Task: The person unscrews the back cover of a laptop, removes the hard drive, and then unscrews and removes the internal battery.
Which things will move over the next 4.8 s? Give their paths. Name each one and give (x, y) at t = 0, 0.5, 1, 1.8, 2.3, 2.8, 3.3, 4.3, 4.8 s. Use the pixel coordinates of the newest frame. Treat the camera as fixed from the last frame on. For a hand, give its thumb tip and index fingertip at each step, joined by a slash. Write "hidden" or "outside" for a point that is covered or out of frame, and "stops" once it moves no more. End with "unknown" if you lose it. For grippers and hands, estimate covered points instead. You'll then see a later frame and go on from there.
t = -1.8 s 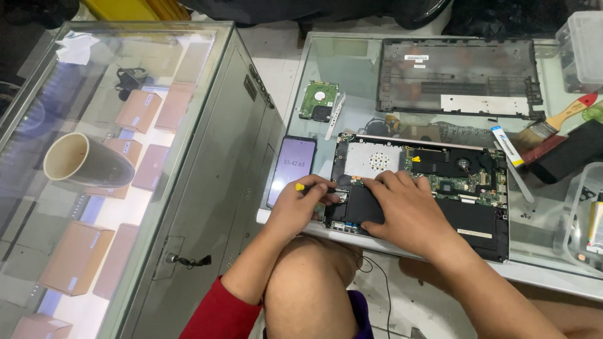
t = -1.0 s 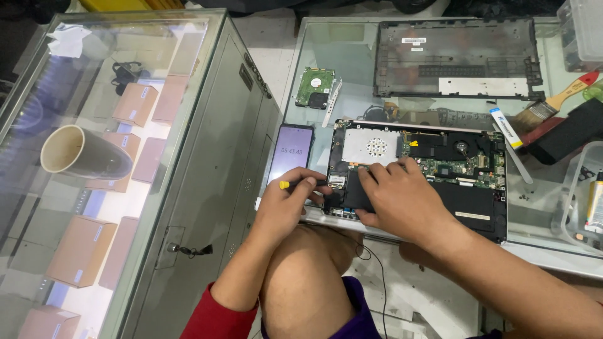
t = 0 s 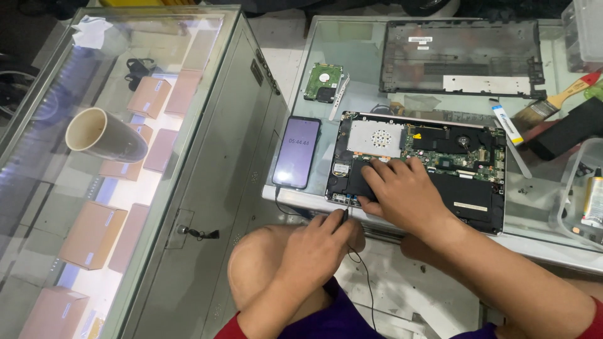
small black screwdriver with yellow cap: (343, 218) (343, 225) (344, 224) (400, 204) (406, 202) (403, 201) (423, 214) hidden hidden
left hand: (347, 241)/(350, 224) (348, 228)/(356, 218) (346, 228)/(356, 218) (416, 208)/(419, 206) (417, 206)/(417, 204) (415, 205)/(415, 201) (423, 218)/(423, 210) (459, 200)/(431, 197) (469, 221)/(424, 205)
right hand: (362, 196)/(373, 174) (416, 213)/(416, 173) (424, 214)/(417, 168) (476, 216)/(468, 200) (488, 217)/(477, 199) (489, 216)/(478, 199) (466, 217)/(464, 190) (428, 209)/(438, 208) (433, 211)/(432, 205)

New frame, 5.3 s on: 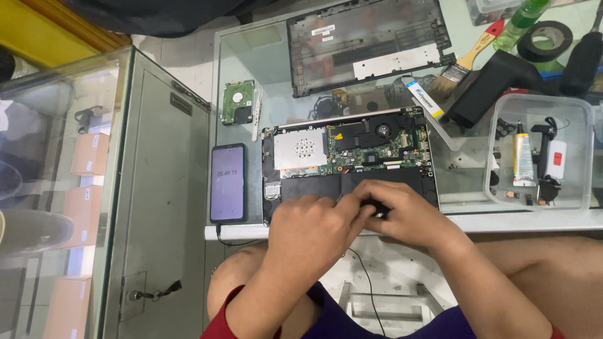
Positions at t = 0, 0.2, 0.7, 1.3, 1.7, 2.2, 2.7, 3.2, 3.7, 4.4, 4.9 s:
small black screwdriver with yellow cap: hidden hidden (349, 198) (351, 195) (349, 195) (347, 178) (339, 180) (310, 168) (293, 179) (302, 187) (309, 185)
left hand: (366, 208)/(343, 214) (365, 214)/(357, 188) (355, 206)/(352, 185) (352, 204)/(348, 193) (353, 201)/(348, 189) (349, 186)/(347, 173) (335, 183)/(336, 171) (301, 169)/(301, 164) (283, 176)/(282, 173) (292, 184)/(298, 179) (298, 182)/(304, 177)
right hand: (356, 218)/(356, 210) (360, 214)/(348, 203) (360, 210)/(350, 210) (359, 214)/(347, 214) (355, 212)/(351, 207) (356, 205)/(351, 189) (356, 194)/(353, 191) (355, 198)/(350, 192) (412, 167)/(416, 163) (460, 157)/(457, 153) (424, 173)/(427, 171)

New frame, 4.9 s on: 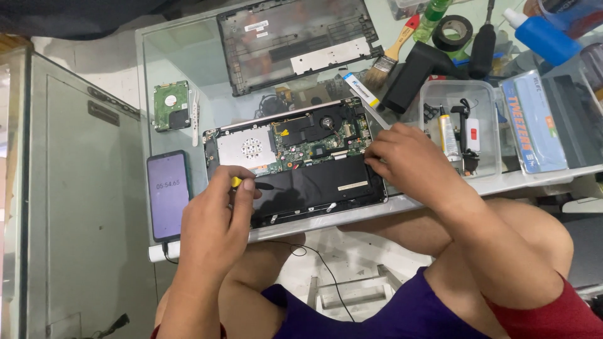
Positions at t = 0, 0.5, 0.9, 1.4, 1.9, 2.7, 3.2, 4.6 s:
small black screwdriver with yellow cap: (257, 186) (241, 183) (229, 183) (223, 176) (246, 152) (244, 155) hidden (248, 157)
left hand: (245, 184)/(251, 179) (228, 183)/(236, 178) (216, 183)/(223, 182) (225, 177)/(230, 175) (248, 152)/(243, 156) (245, 155)/(253, 141) (252, 164)/(249, 154) (254, 156)/(240, 164)
right hand: (368, 161)/(371, 158) (370, 163)/(374, 158) (373, 160)/(379, 162) (396, 146)/(398, 147) (264, 171)/(251, 165) (269, 172)/(261, 164) (276, 171)/(272, 169) (267, 172)/(261, 164)

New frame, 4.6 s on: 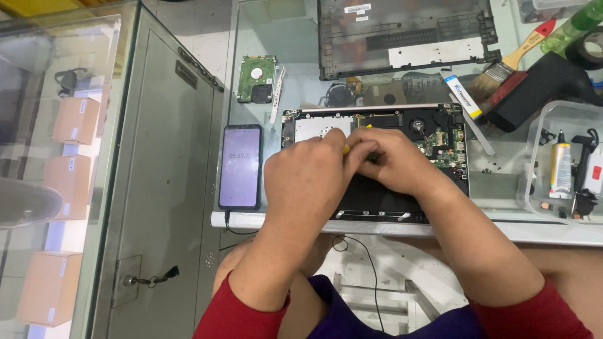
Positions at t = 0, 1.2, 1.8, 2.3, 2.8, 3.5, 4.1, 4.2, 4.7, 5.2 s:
small black screwdriver with yellow cap: (346, 149) hidden (300, 137) (280, 145) (269, 152) hidden hidden hidden hidden (287, 144)
left hand: (353, 149)/(334, 154) (349, 151)/(345, 146) (297, 127)/(274, 151) (261, 132)/(261, 139) (270, 142)/(274, 132) (299, 143)/(307, 124) (301, 140)/(308, 120) (298, 142)/(305, 120) (301, 136)/(279, 159) (293, 148)/(280, 138)
right hand: (347, 166)/(344, 157) (354, 161)/(344, 159) (349, 167)/(352, 163) (500, 156)/(499, 159) (504, 155)/(499, 143) (310, 161)/(303, 155) (308, 158)/(307, 156) (312, 158)/(309, 160) (311, 165)/(314, 159) (303, 162)/(301, 164)

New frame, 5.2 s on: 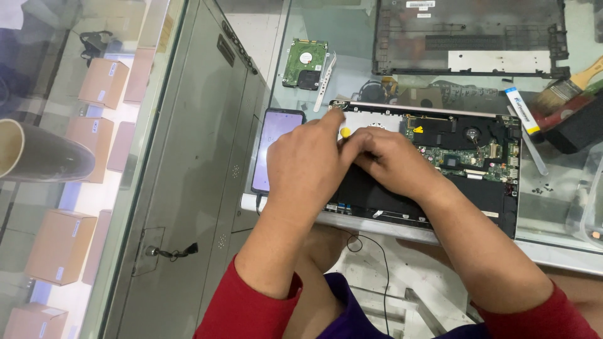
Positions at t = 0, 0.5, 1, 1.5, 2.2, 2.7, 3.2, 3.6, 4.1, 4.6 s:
small black screwdriver with yellow cap: (346, 135) (334, 127) (323, 128) (315, 125) (342, 148) (413, 195) (429, 200) (428, 198) (433, 214) hidden
left hand: (353, 139)/(338, 128) (340, 123)/(330, 119) (328, 121)/(320, 121) (312, 117)/(309, 124) (339, 139)/(333, 146) (417, 199)/(419, 191) (433, 209)/(453, 178) (428, 205)/(450, 173) (433, 218)/(452, 204) (414, 221)/(439, 215)
right hand: (350, 156)/(348, 158) (349, 158)/(351, 158) (354, 156)/(350, 156) (371, 156)/(374, 152) (548, 184)/(558, 187) (429, 211)/(416, 197) (414, 216)/(410, 207) (412, 215)/(411, 207) (407, 218)/(408, 209) (408, 220)/(411, 217)

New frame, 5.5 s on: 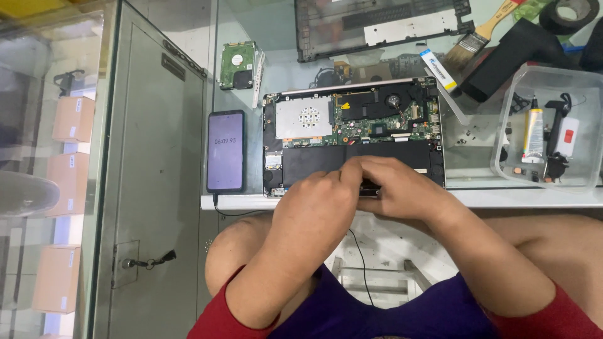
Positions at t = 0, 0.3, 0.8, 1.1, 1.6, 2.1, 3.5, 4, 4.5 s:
small black screwdriver with yellow cap: hidden hidden hidden hidden hidden (351, 187) hidden (311, 193) (277, 182)
left hand: (334, 183)/(344, 173) (345, 184)/(340, 179) (342, 179)/(331, 194) (335, 189)/(335, 181) (334, 193)/(335, 183) (349, 191)/(328, 189) (322, 184)/(326, 184) (311, 189)/(284, 201) (253, 185)/(258, 202)
right hand: (346, 201)/(340, 181) (348, 191)/(352, 196) (343, 196)/(350, 181) (348, 194)/(338, 191) (347, 197)/(347, 188) (344, 193)/(341, 181) (351, 192)/(350, 186) (350, 190)/(348, 184) (387, 157)/(387, 155)

